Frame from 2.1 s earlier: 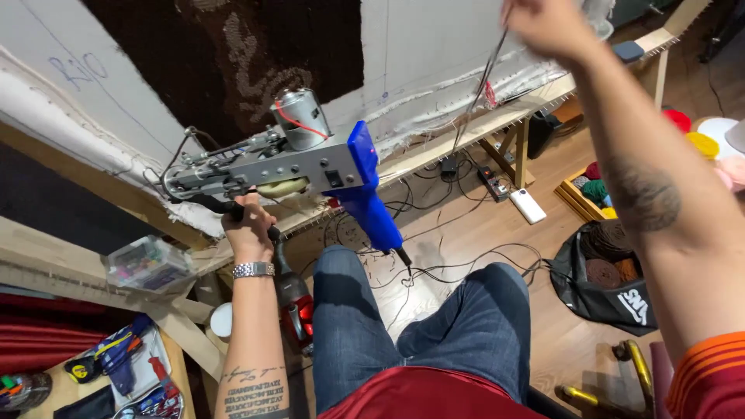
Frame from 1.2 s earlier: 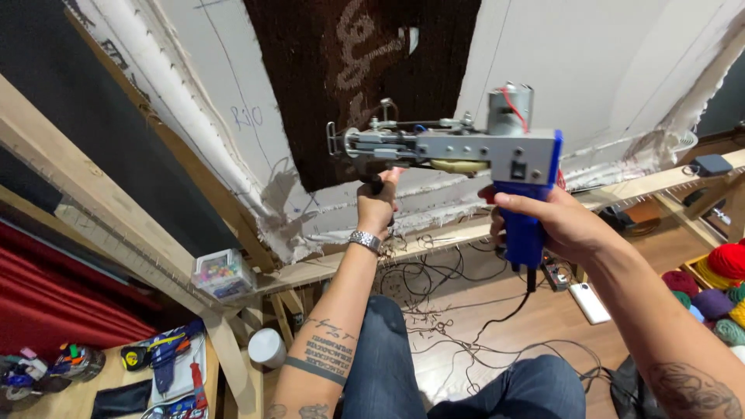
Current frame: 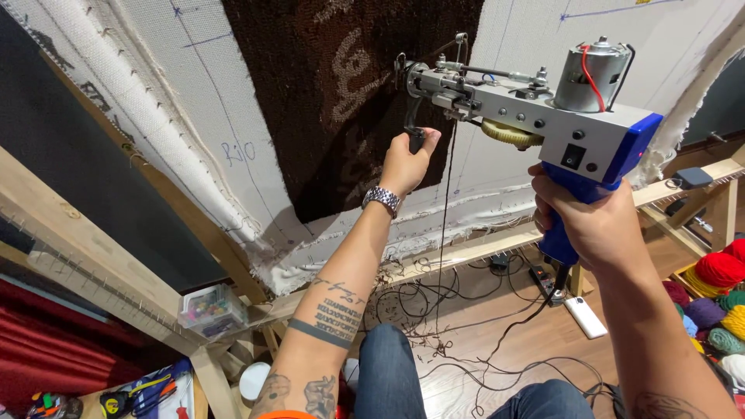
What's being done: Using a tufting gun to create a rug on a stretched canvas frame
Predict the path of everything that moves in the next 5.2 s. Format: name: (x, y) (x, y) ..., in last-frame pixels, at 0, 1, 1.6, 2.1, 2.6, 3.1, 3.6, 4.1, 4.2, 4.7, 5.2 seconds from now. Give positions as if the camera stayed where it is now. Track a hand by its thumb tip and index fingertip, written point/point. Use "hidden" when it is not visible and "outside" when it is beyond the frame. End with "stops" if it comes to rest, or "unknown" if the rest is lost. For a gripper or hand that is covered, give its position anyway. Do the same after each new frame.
blue and silver tufting gun: (538, 121) (496, 117) (480, 121) (497, 116) (559, 119) (550, 123) (527, 123) (510, 119) (499, 117) (484, 117) (498, 111)
dark brown yarn strand: (446, 209) (429, 199) (426, 202) (427, 202) (440, 208) (426, 213) (434, 212) (433, 209) (431, 209) (417, 205) (429, 202)
left hand: (435, 135)/(436, 139) (411, 124)/(420, 121) (398, 121)/(407, 117) (411, 116)/(417, 117) (457, 131)/(463, 134) (438, 156)/(438, 164) (438, 152)/(439, 154) (431, 146)/(430, 149) (429, 140)/(429, 145) (416, 131)/(419, 127) (411, 131)/(427, 114)
right hand: (535, 180)/(540, 174) (481, 170)/(484, 175) (461, 167)/(463, 175) (484, 166)/(483, 160) (554, 191)/(538, 172) (545, 194)/(532, 178) (521, 186)/(512, 175) (501, 181)/(496, 170) (491, 177)/(489, 164) (468, 171)/(470, 173) (490, 169)/(485, 160)

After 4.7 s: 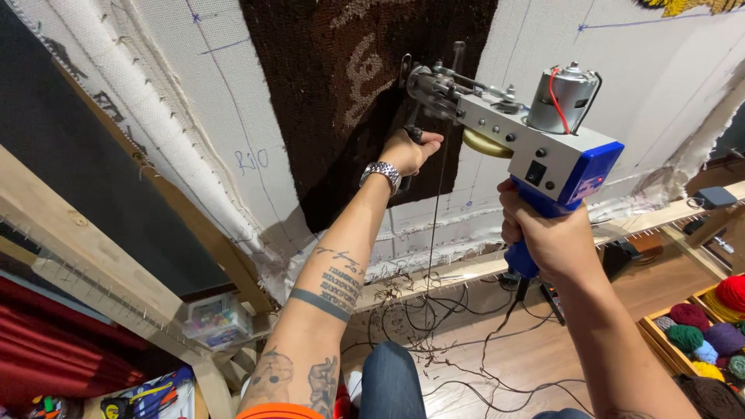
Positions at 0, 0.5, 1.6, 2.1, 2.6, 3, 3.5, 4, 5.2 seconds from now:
blue and silver tufting gun: (512, 134) (529, 128) (592, 141) (572, 135) (566, 134) (516, 132) (519, 129) (554, 132) (634, 148)
dark brown yarn strand: (434, 221) (449, 220) (466, 235) (457, 235) (459, 233) (452, 227) (460, 215) (477, 217) (510, 227)
left hand: (436, 144)/(439, 140) (432, 145)/(449, 127) (488, 173)/(480, 175) (479, 171)/(472, 172) (478, 168)/(472, 168) (462, 146)/(460, 146) (459, 137)/(453, 132) (473, 142)/(474, 132) (423, 87)/(421, 76)
right hand: (499, 193)/(501, 195) (524, 193)/(518, 182) (589, 219)/(570, 201) (567, 207)/(553, 193) (563, 205)/(548, 191) (516, 195)/(518, 184) (506, 191)/(506, 189) (549, 197)/(538, 178) (631, 233)/(608, 201)

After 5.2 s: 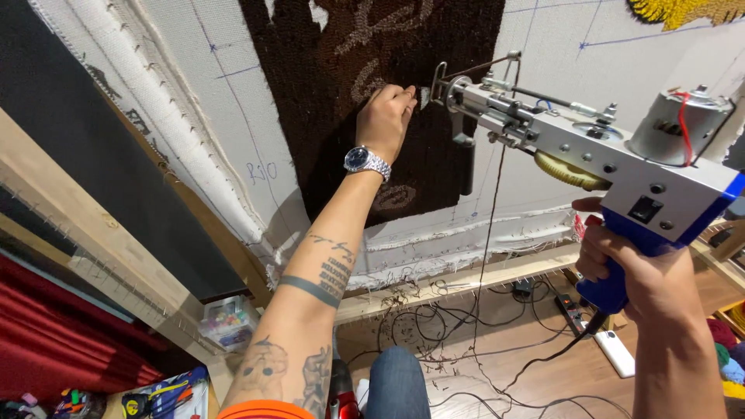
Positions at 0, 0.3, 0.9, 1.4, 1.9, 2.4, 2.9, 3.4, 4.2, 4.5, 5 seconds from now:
blue and silver tufting gun: (596, 156) (581, 159) (563, 158) (552, 152) (546, 150) (518, 144) (497, 145) (496, 140) (583, 148) (588, 149) (582, 153)
dark brown yarn strand: (490, 227) (490, 227) (490, 227) (460, 229) (457, 230) (448, 227) (438, 222) (437, 216) (474, 227) stops
left hand: (416, 102)/(415, 92) (394, 103)/(399, 98) (408, 133)/(405, 129) (460, 150)/(459, 146) (458, 145)/(455, 152) (443, 137)/(444, 159) (426, 135)/(421, 155) (424, 127)/(419, 144) (490, 159)/(490, 168) (483, 163)/(484, 161) (413, 102)/(412, 92)
right hand: (594, 233)/(577, 205) (575, 229)/(558, 206) (557, 223)/(544, 204) (542, 213)/(533, 197) (540, 209)/(533, 194) (513, 202)/(512, 189) (482, 201)/(484, 197) (481, 196)/(482, 193) (575, 226)/(561, 204) (579, 226)/(565, 204) (575, 228)/(566, 211)

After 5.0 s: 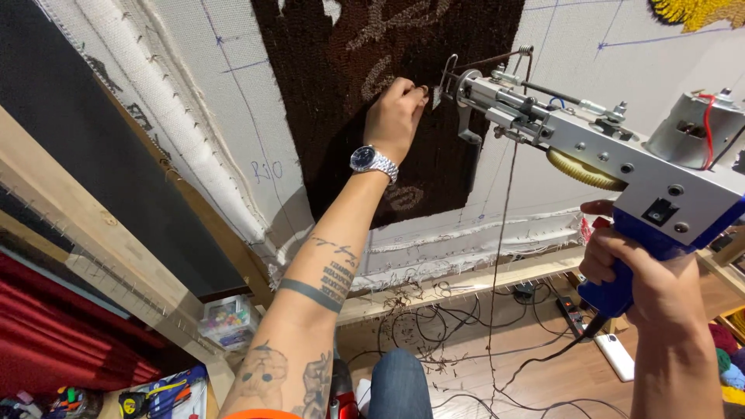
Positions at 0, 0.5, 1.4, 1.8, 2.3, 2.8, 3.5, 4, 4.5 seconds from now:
blue and silver tufting gun: (610, 157) (609, 159) (604, 172) (601, 172) (591, 151) (583, 152) (525, 157) (514, 139) (520, 149)
dark brown yarn strand: (501, 233) (501, 233) (482, 236) (478, 238) (484, 232) (475, 235) (471, 232) (460, 226) (462, 221)
left hand: (426, 100)/(425, 90) (438, 98)/(432, 72) (481, 174)/(489, 159) (498, 186)/(500, 189) (499, 162)/(500, 164) (493, 158)/(496, 160) (472, 147)/(472, 142) (459, 137)/(450, 138) (459, 138)/(451, 139)
right hand: (601, 236)/(591, 218) (600, 237)/(582, 212) (599, 249)/(580, 223) (598, 245)/(579, 222) (583, 227)/(569, 207) (577, 224)/(561, 204) (527, 218)/(528, 199) (496, 207)/(495, 192) (497, 212)/(495, 201)

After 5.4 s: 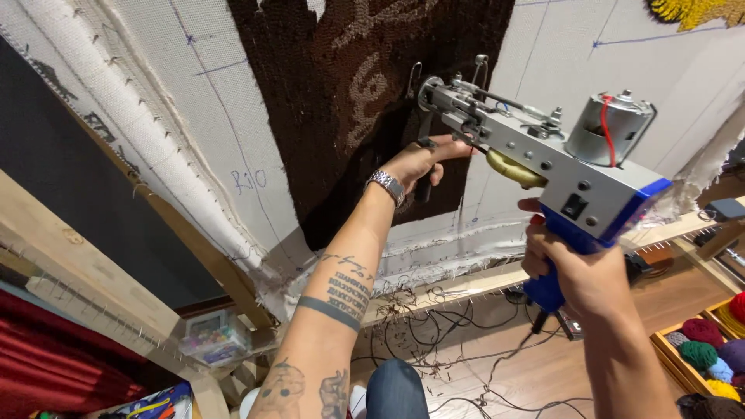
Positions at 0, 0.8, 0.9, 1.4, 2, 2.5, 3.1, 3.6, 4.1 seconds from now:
blue and silver tufting gun: (545, 161) (621, 178) (627, 176) (599, 173) (582, 167) (569, 169) (546, 166) (504, 163) (511, 163)
dark brown yarn strand: (459, 233) (500, 257) (499, 259) (480, 261) (479, 255) (481, 252) (476, 249) (447, 236) (461, 228)
left hand: (462, 144)/(461, 143) (504, 174)/(505, 176) (508, 167)/(504, 171) (494, 191)/(490, 192) (486, 184)/(484, 192) (484, 178)/(481, 184) (472, 168)/(472, 172) (441, 155)/(444, 150) (449, 150)/(443, 149)
right hand: (532, 231)/(522, 204) (610, 263)/(593, 228) (611, 266)/(591, 226) (591, 261)/(575, 231) (577, 248)/(560, 222) (563, 246)/(548, 222) (537, 241)/(528, 218) (491, 226)/(488, 216) (500, 224)/(496, 215)

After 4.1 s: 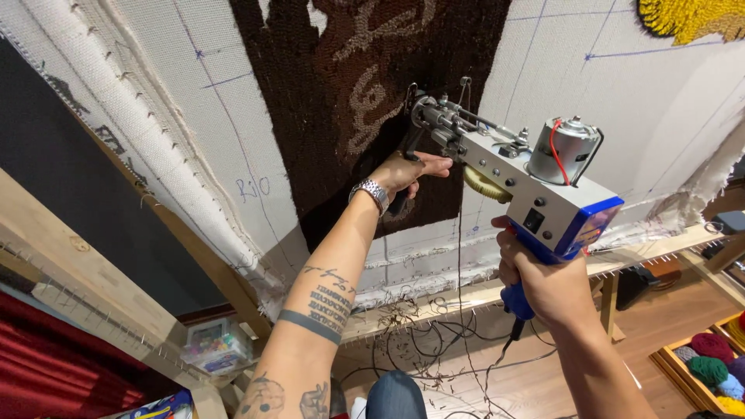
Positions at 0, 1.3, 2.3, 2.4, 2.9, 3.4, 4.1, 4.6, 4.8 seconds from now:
blue and silver tufting gun: (511, 177) (642, 188) (620, 278) (617, 281) (611, 293) (612, 300) (610, 310) (613, 315) (611, 316)
dark brown yarn strand: (460, 242) (542, 280) (576, 366) (576, 366) (576, 366) (576, 366) (495, 393) (484, 388) (485, 387)
left hand: (449, 163)/(444, 162) (523, 176)/(525, 181) (426, 115)/(426, 117) (426, 118)/(423, 121) (390, 129)/(392, 127) (429, 178)/(441, 177) (492, 291)/(500, 293) (493, 312)/(488, 314) (486, 316)/(484, 316)
right hand: (499, 238)/(495, 229) (622, 282)/(605, 248) (614, 356)/(597, 322) (612, 357)/(595, 323) (605, 369)/(589, 337) (605, 378)/(589, 348) (615, 395)/(592, 370) (624, 405)/(592, 369) (623, 404)/(587, 366)

